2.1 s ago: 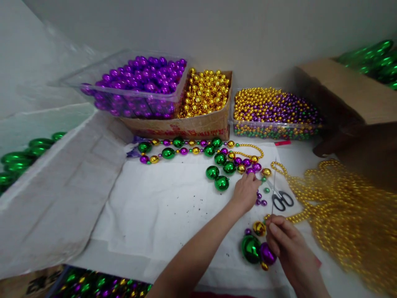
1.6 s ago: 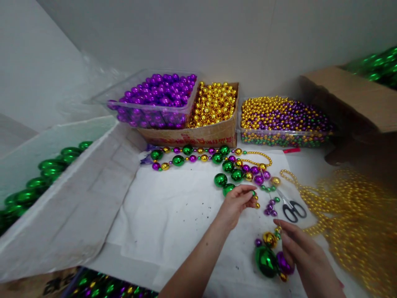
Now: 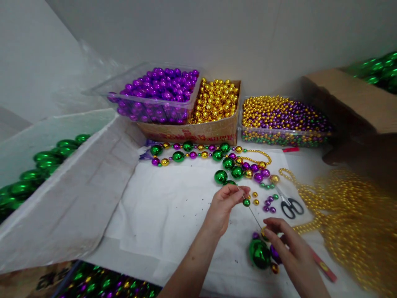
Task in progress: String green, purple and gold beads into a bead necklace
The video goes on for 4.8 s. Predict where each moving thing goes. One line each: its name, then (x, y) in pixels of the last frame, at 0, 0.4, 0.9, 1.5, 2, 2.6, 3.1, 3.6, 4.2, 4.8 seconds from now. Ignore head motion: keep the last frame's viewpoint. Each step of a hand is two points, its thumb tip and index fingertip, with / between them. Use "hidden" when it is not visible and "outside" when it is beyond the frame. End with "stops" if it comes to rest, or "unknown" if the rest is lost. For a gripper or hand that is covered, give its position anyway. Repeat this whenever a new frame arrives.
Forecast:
partly strung bead necklace: (261, 252) (257, 253) (256, 216) (249, 257) (246, 238) (251, 246) stops
long beading needle: (249, 209) (242, 202) (272, 182) (307, 157) (281, 193) (287, 193) (287, 197) (262, 201) (258, 209) (254, 219)
small green bead: (246, 202) (252, 207) (260, 214) (249, 222) (257, 221) (257, 221) (257, 221) (257, 221) hidden hidden
medium gold bead: (248, 174) (248, 174) (248, 174) (248, 174) (248, 174) (249, 173) (250, 172) (245, 180) (233, 185) (233, 190)
left hand: (245, 193)/(243, 195) (242, 196)/(241, 198) (270, 239)/(262, 194) (252, 227)/(251, 227) (243, 220)/(240, 208) (256, 175)/(258, 175) (250, 169)/(253, 172) (251, 183)/(249, 175) (232, 185)/(233, 182) (235, 192)/(230, 183)
right hand: (267, 229)/(265, 223) (258, 226)/(250, 232) (299, 192)/(296, 199) (282, 185)/(280, 186) (286, 208)/(282, 210) (289, 219)/(283, 212) (290, 221)/(283, 215) (278, 225)/(269, 217) unknown

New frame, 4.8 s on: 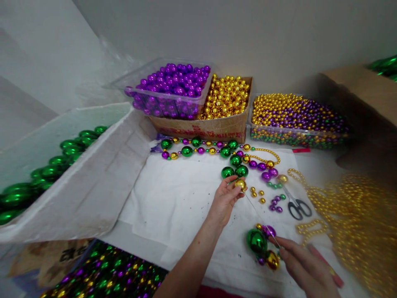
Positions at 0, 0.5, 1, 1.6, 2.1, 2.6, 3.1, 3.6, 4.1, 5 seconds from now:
partly strung bead necklace: (259, 243) (259, 243) (259, 243) (250, 246) (254, 243) (253, 242) (251, 242) (250, 240) (250, 239) (247, 235)
long beading needle: (259, 215) hidden hidden (250, 211) (252, 208) (251, 206) (250, 207) (248, 205) (248, 205) (243, 202)
medium gold bead: (240, 185) (243, 189) (235, 187) (240, 195) (242, 197) (241, 196) (240, 196) stops
left hand: (242, 187)/(237, 179) (248, 196)/(240, 176) (239, 187)/(234, 185) (238, 190)/(234, 192) (238, 191)/(236, 193) (238, 191)/(235, 193) (236, 191)/(234, 192) stops

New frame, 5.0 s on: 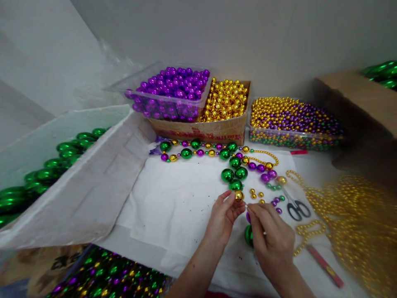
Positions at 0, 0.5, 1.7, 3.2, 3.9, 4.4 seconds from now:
partly strung bead necklace: (249, 235) (257, 237) (254, 242) (252, 247) stops
long beading needle: (244, 203) (241, 197) (306, 200) (267, 210) (264, 192) (263, 199)
small green bead: hidden (270, 236) hidden (256, 227) stops
medium gold bead: (239, 195) (254, 212) hidden (270, 229) stops
small purple bead: hidden hidden hidden (263, 201) (274, 221) (274, 221)
left hand: (235, 193)/(234, 192) (240, 190)/(249, 192) (275, 219)/(272, 222) (265, 199)/(261, 192) (249, 189)/(249, 191) (242, 184)/(238, 184)
right hand: (255, 216)/(247, 210) (272, 210)/(264, 200) (332, 218)/(324, 217) (278, 235)/(272, 231) (280, 213)/(272, 212) (277, 227)/(268, 217)

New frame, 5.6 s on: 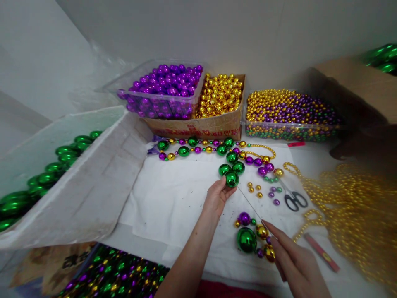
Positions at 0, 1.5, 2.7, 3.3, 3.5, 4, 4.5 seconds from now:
long beading needle: (250, 204) (262, 206) (257, 197) (256, 194) (255, 194) (253, 194) (249, 193)
large green bead: (231, 180) (240, 184) (246, 193) (244, 193) (244, 191) (241, 190) (238, 188)
left hand: (226, 177)/(228, 181) (241, 189)/(235, 178) (239, 187)/(236, 188) (239, 188)/(235, 186) (238, 187)/(233, 186) (236, 187)/(233, 184) (227, 180)/(232, 180)
right hand: (271, 241)/(262, 225) (277, 222)/(275, 221) (267, 209)/(259, 200) (263, 205)/(255, 197) (264, 205)/(256, 196) (262, 206)/(253, 196) (254, 198)/(251, 198)

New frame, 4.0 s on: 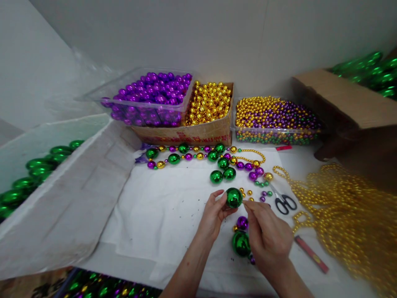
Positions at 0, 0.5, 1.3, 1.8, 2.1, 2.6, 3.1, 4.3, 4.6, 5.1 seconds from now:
partly strung bead necklace: (242, 242) (242, 242) (239, 248) (241, 246) (241, 247) (231, 252) (235, 252) (236, 250) stops
long beading needle: (243, 202) (240, 201) (265, 145) (269, 161) (276, 169) (273, 153) (256, 169) (308, 143) (274, 145) (263, 178)
medium gold bead: hidden hidden hidden hidden hidden (198, 244) (216, 251) (210, 232) (209, 228) (199, 226)
large green bead: (233, 198) (229, 196) (242, 204) (229, 215) (229, 216) (213, 222) (234, 222) (225, 204) (221, 208) (194, 212)
left hand: (228, 194)/(224, 191) (218, 189)/(222, 188) (242, 190)/(246, 178) (241, 197)/(242, 201) (242, 200)/(241, 203) (228, 193)/(227, 197) (230, 195)/(234, 203) (236, 200)/(234, 203) (233, 202)/(231, 205) (199, 190)/(197, 195)
right hand: (252, 214)/(243, 204) (245, 205)/(242, 206) (249, 174)/(243, 176) (251, 182)/(248, 182) (254, 185)/(251, 187) (248, 175)/(245, 181) (249, 183)/(250, 190) (285, 175)/(278, 184) (275, 175)/(275, 185) (261, 196)/(263, 208)

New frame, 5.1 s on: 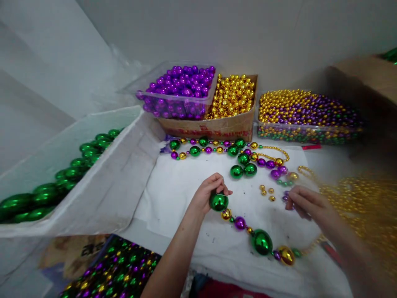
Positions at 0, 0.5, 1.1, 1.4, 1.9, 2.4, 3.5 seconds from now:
partly strung bead necklace: (258, 240) (260, 252) (278, 232) (274, 220) (276, 228) (273, 229) (270, 227)
long beading needle: (292, 175) (278, 188) (301, 191) (309, 186) (251, 278) hidden hidden
small green bead: (232, 220) (231, 229) (247, 228) (247, 224) (246, 222) (245, 228) (243, 227)
medium gold bead: (226, 214) (225, 221) (236, 225) (237, 221) (236, 221) (234, 230) (233, 229)
small purple bead: hidden hidden hidden hidden (228, 217) (225, 231) (222, 230)
large green bead: (218, 201) (233, 213) (234, 218) (231, 211) (227, 208) (219, 220) (213, 221)
left hand: (224, 180)/(221, 186) (250, 201)/(249, 205) (254, 217)/(253, 219) (255, 208)/(250, 215) (242, 188)/(241, 198) (228, 193)/(231, 206) (226, 199)/(226, 210)
right hand: (289, 194)/(289, 206) (281, 208)/(275, 196) (328, 197)/(329, 204) (336, 196)/(338, 202) (271, 295)/outside (271, 192)/(267, 186) outside

